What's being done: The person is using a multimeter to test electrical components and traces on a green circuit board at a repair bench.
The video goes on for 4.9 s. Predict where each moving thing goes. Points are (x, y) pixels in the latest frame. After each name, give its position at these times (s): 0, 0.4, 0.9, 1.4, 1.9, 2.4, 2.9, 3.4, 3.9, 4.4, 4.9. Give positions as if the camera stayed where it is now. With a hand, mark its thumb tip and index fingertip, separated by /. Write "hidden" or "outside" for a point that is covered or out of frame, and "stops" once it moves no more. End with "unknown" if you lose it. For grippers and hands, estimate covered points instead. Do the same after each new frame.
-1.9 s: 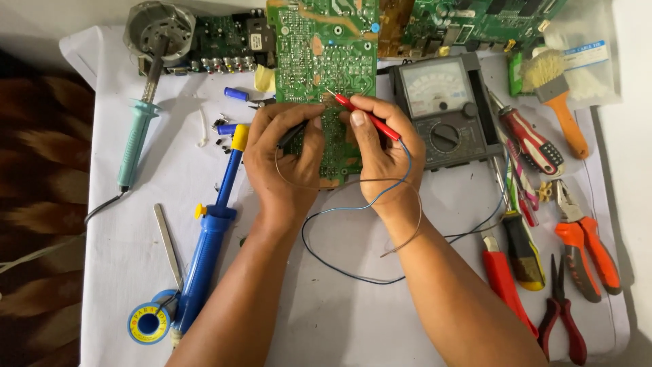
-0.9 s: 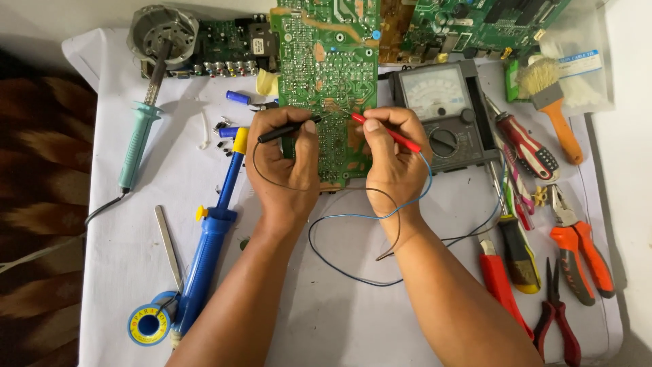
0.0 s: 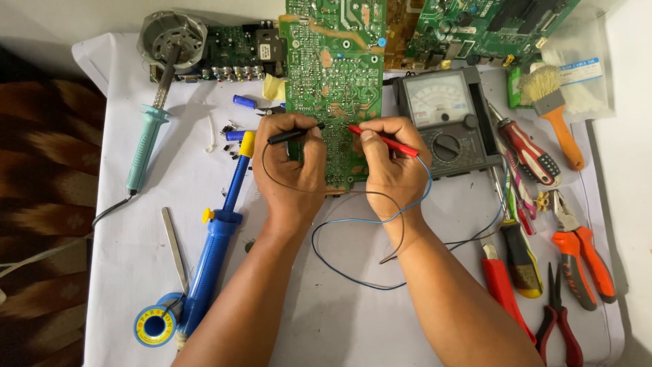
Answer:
black multimeter probe: (295, 134) (295, 135) (296, 135) (296, 134) (293, 135) (294, 135) (294, 135) (295, 135) (294, 135) (293, 135) (266, 131)
left hand: (306, 129)/(304, 129) (308, 130)/(308, 130) (310, 129)/(310, 128) (309, 130)/(307, 129) (306, 132)/(306, 129) (306, 131)/(306, 129) (307, 131)/(307, 129) (305, 133)/(305, 130) (308, 130)/(306, 130) (307, 130)/(307, 130) (281, 124)/(275, 122)

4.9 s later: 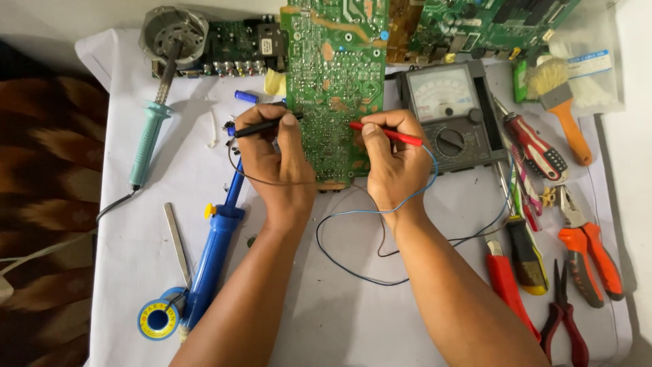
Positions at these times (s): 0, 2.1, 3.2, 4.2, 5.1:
red multimeter probe: (387, 134) hidden (421, 138) (402, 140) (393, 140)
black multimeter probe: (267, 125) (498, 191) (275, 136) (315, 145) (321, 139)
long green circuit board: (335, 79) (572, 185) (344, 111) (344, 104) (344, 104)
left hand: (281, 118)/(276, 116) (512, 191)/(521, 184) (285, 129)/(289, 115) (335, 135)/(325, 120) (331, 138)/(329, 120)
right hand: (367, 126)/(363, 124) (576, 293)/(572, 244) (426, 139)/(414, 111) (393, 136)/(395, 127) (383, 130)/(383, 120)

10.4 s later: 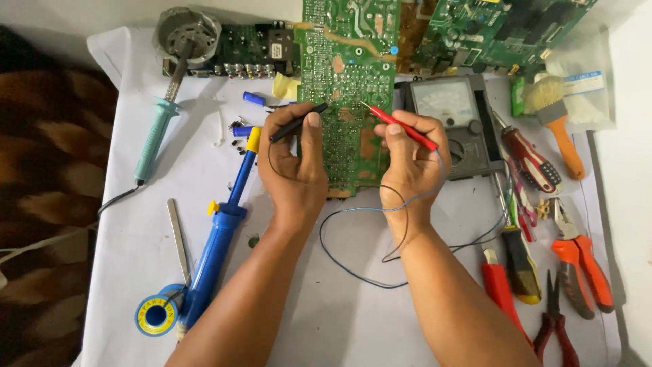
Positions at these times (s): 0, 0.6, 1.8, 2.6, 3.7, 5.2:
red multimeter probe: (402, 128) (404, 131) (402, 130) (403, 131) (401, 130) (409, 143)
black multimeter probe: (298, 122) (320, 126) (320, 127) (321, 125) (323, 127) (324, 133)
left hand: (310, 116)/(306, 111) (333, 122)/(330, 114) (334, 122)/(332, 117) (334, 122)/(331, 117) (336, 122)/(333, 117) (335, 131)/(330, 125)
right hand: (391, 124)/(393, 119) (394, 123)/(393, 118) (390, 123)/(390, 118) (392, 123)/(390, 119) (391, 122)/(391, 117) (396, 135)/(391, 135)

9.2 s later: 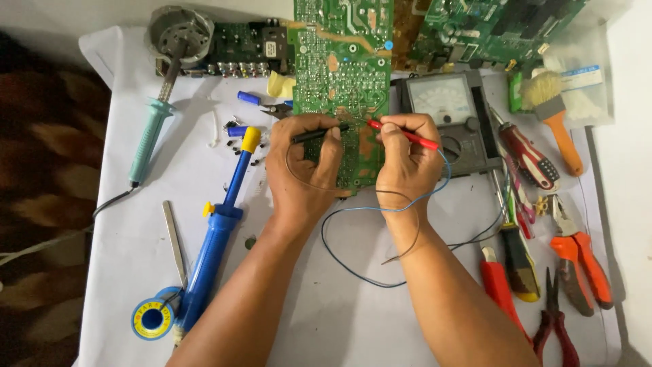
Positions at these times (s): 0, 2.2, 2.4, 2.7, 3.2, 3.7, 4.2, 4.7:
red multimeter probe: (403, 136) hidden hidden (571, 171) (427, 143) (422, 143) (411, 150) (396, 143)
black multimeter probe: (319, 134) hidden hidden (438, 136) (296, 133) (291, 132) (303, 137) (308, 134)

